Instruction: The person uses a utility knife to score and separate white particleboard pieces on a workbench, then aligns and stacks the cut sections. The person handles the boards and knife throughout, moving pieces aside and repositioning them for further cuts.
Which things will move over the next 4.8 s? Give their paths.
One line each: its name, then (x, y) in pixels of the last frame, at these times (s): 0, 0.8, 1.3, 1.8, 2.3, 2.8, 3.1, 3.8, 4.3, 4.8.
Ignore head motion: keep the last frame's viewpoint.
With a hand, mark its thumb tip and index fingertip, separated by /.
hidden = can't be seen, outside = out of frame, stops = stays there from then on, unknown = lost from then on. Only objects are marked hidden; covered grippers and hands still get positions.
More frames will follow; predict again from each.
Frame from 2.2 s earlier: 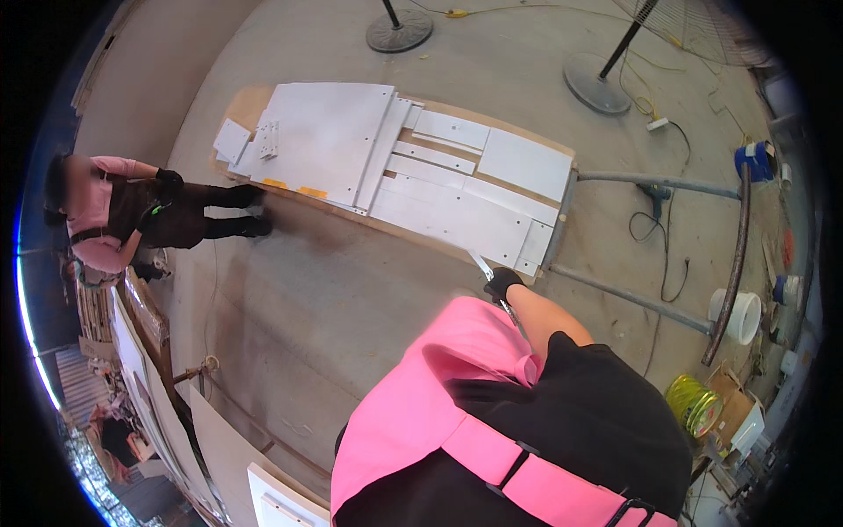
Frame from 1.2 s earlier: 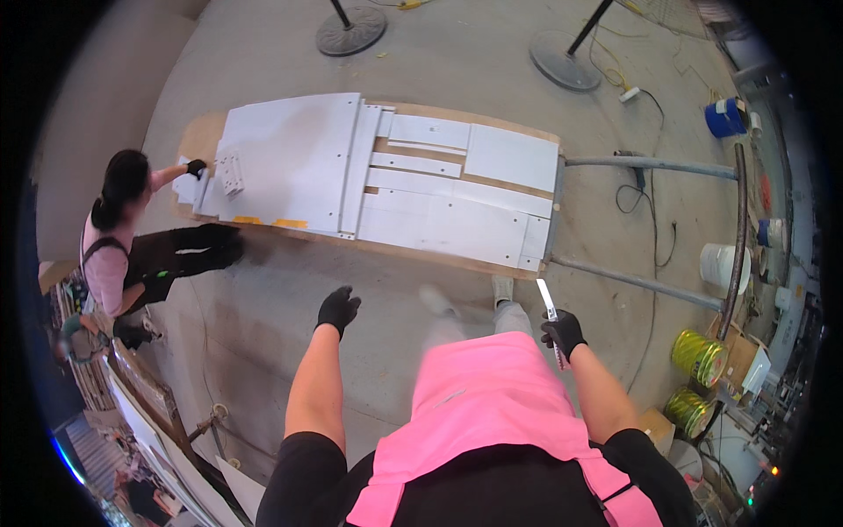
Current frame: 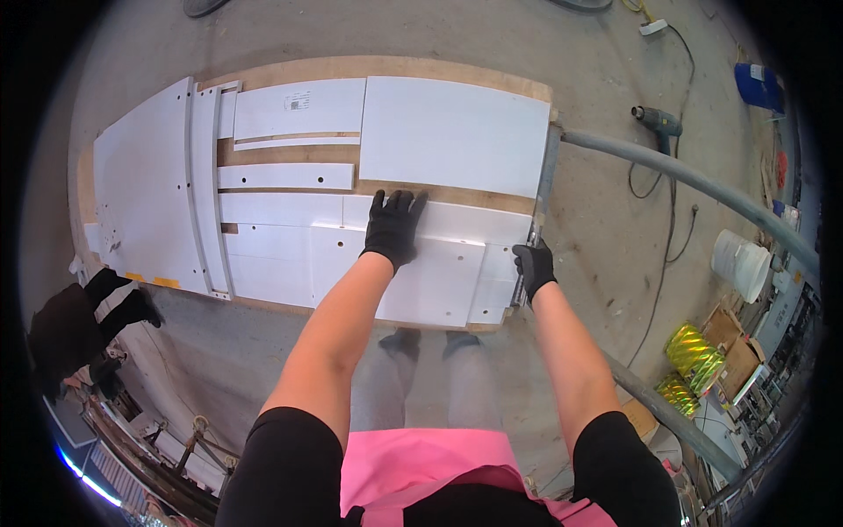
utility knife: (526, 263) (549, 280) (632, 464) outside outside outside outside outside outside outside
short narrow white board with four holes: (441, 220) (439, 238) (296, 453) outside outside outside outside outside outside outside
left hand: (412, 247)/(422, 192) (410, 247)/(420, 234) (261, 383)/(240, 351) unknown
right hand: (514, 247)/(520, 237) (550, 254)/(543, 254) (575, 483)/(576, 432) outside outside outside outside outside outside outside

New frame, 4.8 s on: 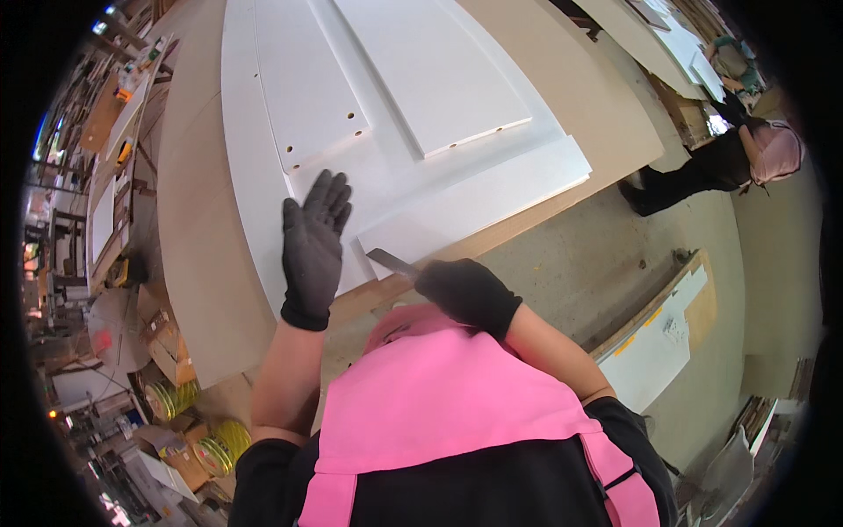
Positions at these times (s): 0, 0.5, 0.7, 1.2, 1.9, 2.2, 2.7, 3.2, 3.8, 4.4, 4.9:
utility knife: (421, 277) (577, 260) (576, 240) (542, 196) (573, 197) (408, 273) (180, 383) (143, 355) (164, 301) (145, 192) (161, 97)
short narrow white board with four holes: (477, 208) (465, 197) (449, 182) (462, 186) (523, 185) (370, 195) (153, 373) (126, 352) (106, 300) (103, 197) (118, 102)
left hand: (290, 200)/(332, 174) (378, 242)/(380, 204) (373, 229)/(375, 186) (377, 251)/(384, 201) (483, 281)/(439, 220) (348, 316)/(321, 287) (242, 458)/(241, 452) (156, 396)/(167, 393) (119, 329)/(126, 330) (106, 226)/(114, 227) (118, 130)/(123, 131)
right hand: (437, 288)/(436, 285) (578, 244)/(563, 249) (578, 226)/(566, 235) (543, 209)/(543, 207) (556, 171)/(553, 181) (367, 266)/(382, 262) (171, 389)/(179, 385) (136, 366)/(144, 360) (151, 298)/(157, 289) (139, 194)/(144, 191) (160, 92)/(160, 94)

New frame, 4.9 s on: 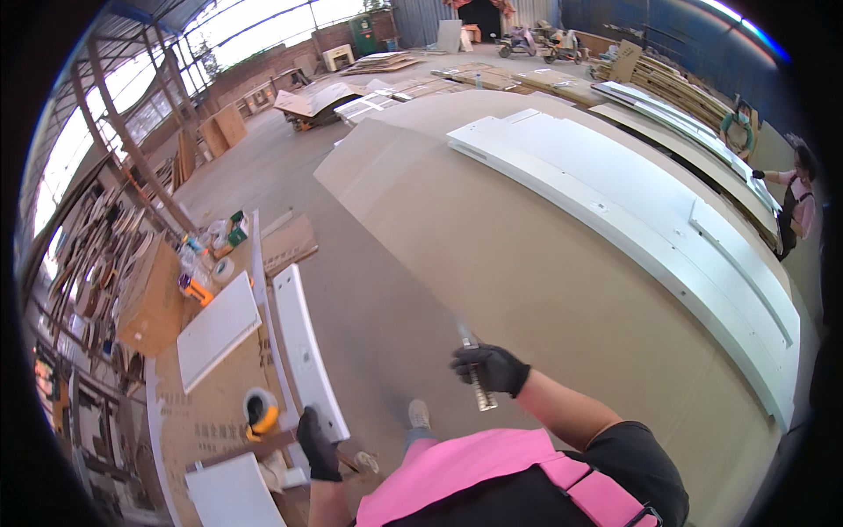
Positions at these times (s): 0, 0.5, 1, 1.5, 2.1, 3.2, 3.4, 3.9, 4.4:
utility knife: (473, 362) (488, 290) (494, 248) (474, 249) (469, 234) (463, 230) (464, 228) (454, 246) (444, 263)
short narrow white board with four holes: (307, 353) (392, 143) (460, 122) (489, 130) (488, 129) (519, 122) (522, 124) (520, 116) (520, 116)
left hand: (308, 410)/(321, 411) (374, 175)/(379, 187) (445, 136)/(443, 147) (474, 140)/(474, 151) (477, 140)/(476, 150) (493, 145)/(506, 143) (495, 147)/(507, 143) (480, 126)/(487, 128) (423, 178)/(429, 181)
right hand: (467, 352)/(457, 356) (485, 283)/(481, 282) (491, 244)/(490, 246) (476, 245)/(477, 247) (469, 230)/(470, 233) (465, 227)/(464, 230) (465, 225)/(464, 228) (457, 242)/(458, 246) (449, 255)/(449, 257)

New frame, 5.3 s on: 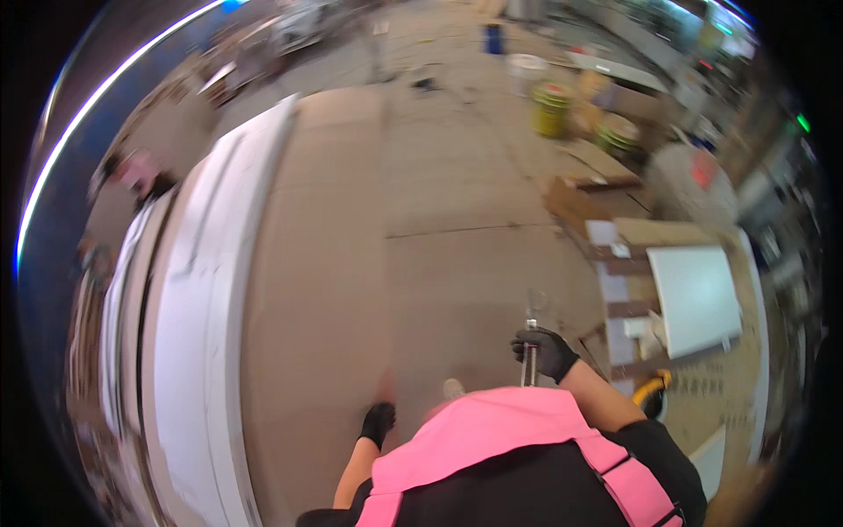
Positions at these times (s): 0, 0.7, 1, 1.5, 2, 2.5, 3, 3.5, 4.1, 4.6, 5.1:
utility knife: (531, 340) (488, 279) (421, 211) (263, 225) (245, 219) (245, 217) (245, 213) (240, 213) (186, 269) (180, 292) (180, 295)
medium white rectangular panel: (198, 211) (198, 211) (198, 211) (198, 211) (195, 208) (205, 208) (176, 289) (166, 372) (167, 380) (162, 397) (162, 402)
left hand: (388, 405)/(392, 408) (350, 380)/(354, 382) (366, 383)/(363, 386) (322, 349)/(334, 347) (205, 247)/(194, 248) (206, 231)/(192, 233) (187, 338)/(172, 335) (194, 457)/(181, 442) (199, 468)/(189, 459) (189, 470)/(190, 485) (186, 467)/(187, 482)
right hand: (522, 332)/(518, 335) (475, 280)/(475, 285) (416, 211)/(411, 213) (260, 225)/(261, 232) (243, 222)/(244, 225) (243, 222)/(247, 223) (243, 216)/(245, 218) (238, 218)/(242, 221) (184, 271)/(188, 272) (183, 294)/(186, 293) (183, 298)/(187, 297)

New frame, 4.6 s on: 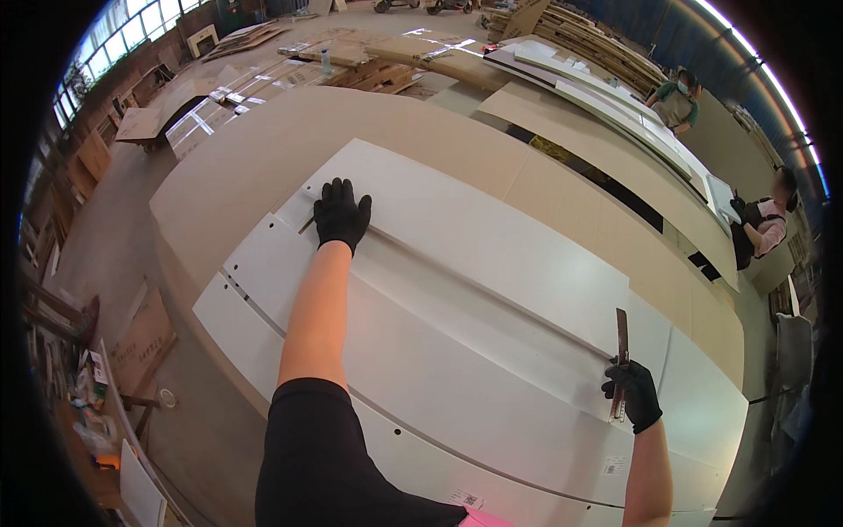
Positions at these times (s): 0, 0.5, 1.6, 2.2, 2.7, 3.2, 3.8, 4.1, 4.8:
utility knife: (620, 364) (616, 362) (601, 523) (597, 511) (600, 505) (602, 505) (606, 499) (606, 502) (595, 503)
long narrow white board with label: (435, 477) (435, 477) (496, 479) (505, 452) (506, 444) (505, 441) (498, 431) (499, 438) (533, 463)
long wide white board with holes: (461, 398) (461, 398) (461, 398) (516, 370) (509, 359) (509, 352) (473, 338) stops
left hand: (365, 199)/(345, 183) (373, 193)/(354, 178) (413, 476)/(414, 433) (428, 441)/(434, 402) (431, 440)/(434, 403) (429, 436)/(433, 404) (253, 302)/(242, 298) (222, 291)/(212, 291) (231, 278)/(219, 274)
right hand: (614, 370)/(612, 373) (609, 369)/(607, 373) outside/(605, 515) (595, 510)/(612, 499) (599, 502)/(616, 490) (605, 499)/(621, 488) (607, 500)/(624, 488) (608, 503)/(624, 492) (589, 506)/(611, 496)

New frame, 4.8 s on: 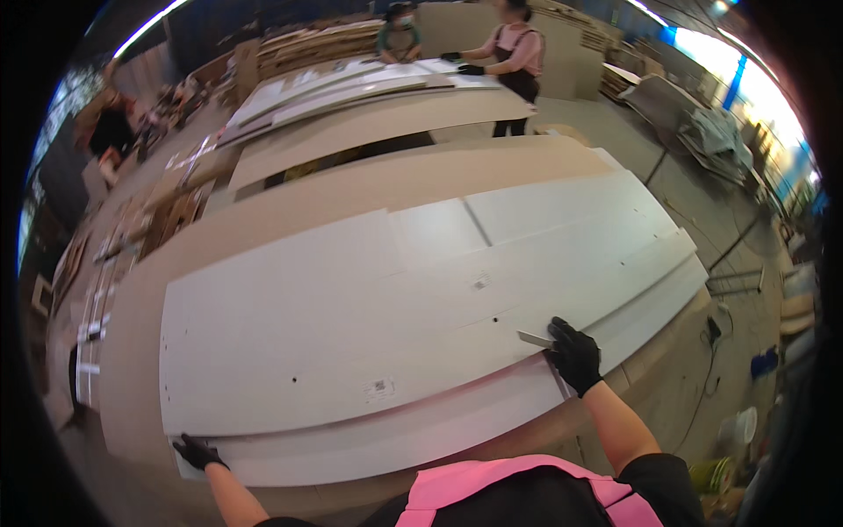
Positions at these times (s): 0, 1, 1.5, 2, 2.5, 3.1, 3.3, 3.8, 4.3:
utility knife: (549, 348) (547, 331) (369, 371) (403, 372) (415, 368) (369, 322) (252, 239) (211, 236) (210, 235)
medium white rectangular panel: (270, 266) (270, 266) (270, 266) (273, 269) (247, 278) (232, 281) (232, 281) (212, 285) (210, 288)
long narrow white board with label: (454, 369) (319, 407) stops
left hand: (180, 432)/(174, 440) (225, 503)/(199, 503) (166, 345)/(157, 332) (224, 257)/(225, 263) (219, 253)/(224, 257) (187, 339)/(184, 327) (186, 339)/(182, 327) (180, 339)/(173, 325) (178, 338)/(179, 327)
right hand: (549, 354)/(554, 331) (553, 331)/(550, 316) (363, 379)/(362, 371) (392, 371)/(393, 371) (405, 363)/(408, 365) (353, 305)/(357, 308) (257, 257)/(253, 251) (207, 242)/(218, 243) (203, 238)/(214, 239)

